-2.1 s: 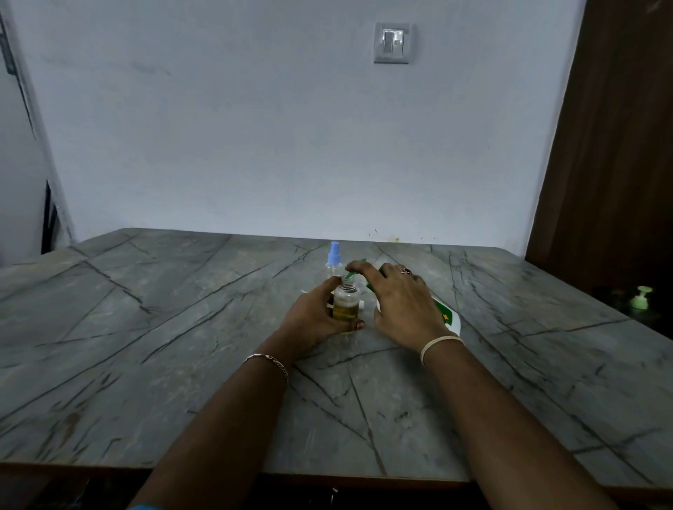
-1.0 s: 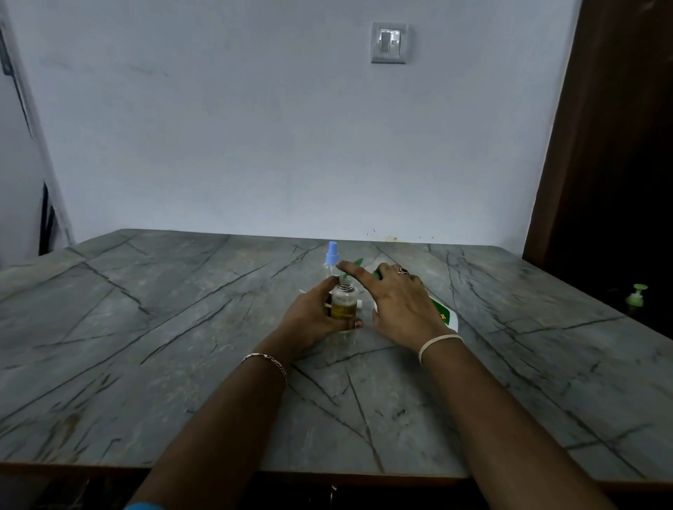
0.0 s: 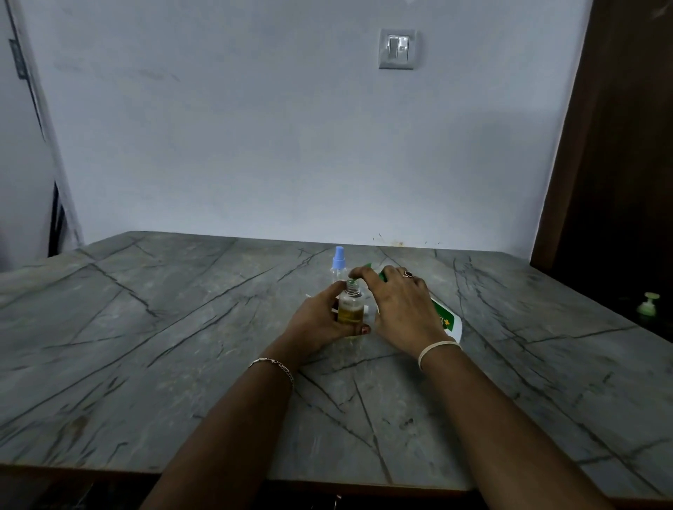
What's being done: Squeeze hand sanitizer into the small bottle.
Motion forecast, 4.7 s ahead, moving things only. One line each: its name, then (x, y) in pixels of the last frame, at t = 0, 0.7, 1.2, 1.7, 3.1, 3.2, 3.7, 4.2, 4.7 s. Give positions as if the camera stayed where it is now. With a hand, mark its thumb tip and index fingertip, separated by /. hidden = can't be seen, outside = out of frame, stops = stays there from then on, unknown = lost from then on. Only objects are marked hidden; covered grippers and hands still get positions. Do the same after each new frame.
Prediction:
left hand: (371, 328)/(355, 282) (370, 330)/(355, 282) (370, 331)/(357, 286) (370, 330)/(358, 286) (372, 330)/(356, 284) (372, 331)/(357, 284) (373, 329)/(357, 284) (367, 331)/(350, 292) (367, 331)/(357, 306)
right hand: (366, 309)/(354, 262) (371, 309)/(355, 264) (372, 308)/(355, 264) (377, 304)/(355, 263) (382, 315)/(360, 253) (382, 314)/(360, 257) (379, 307)/(358, 256) stops

